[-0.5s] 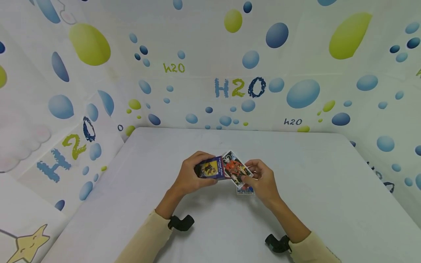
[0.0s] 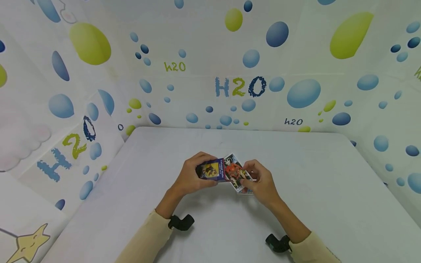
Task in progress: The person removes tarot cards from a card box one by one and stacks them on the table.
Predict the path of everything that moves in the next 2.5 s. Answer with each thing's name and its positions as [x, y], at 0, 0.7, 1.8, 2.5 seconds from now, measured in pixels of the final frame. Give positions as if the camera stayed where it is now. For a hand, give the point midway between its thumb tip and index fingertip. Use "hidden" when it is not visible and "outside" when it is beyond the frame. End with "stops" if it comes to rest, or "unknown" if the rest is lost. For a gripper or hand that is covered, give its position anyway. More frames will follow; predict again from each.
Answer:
white-bordered tarot card with red figure: [237, 172] [236, 178] [244, 173] [246, 179]

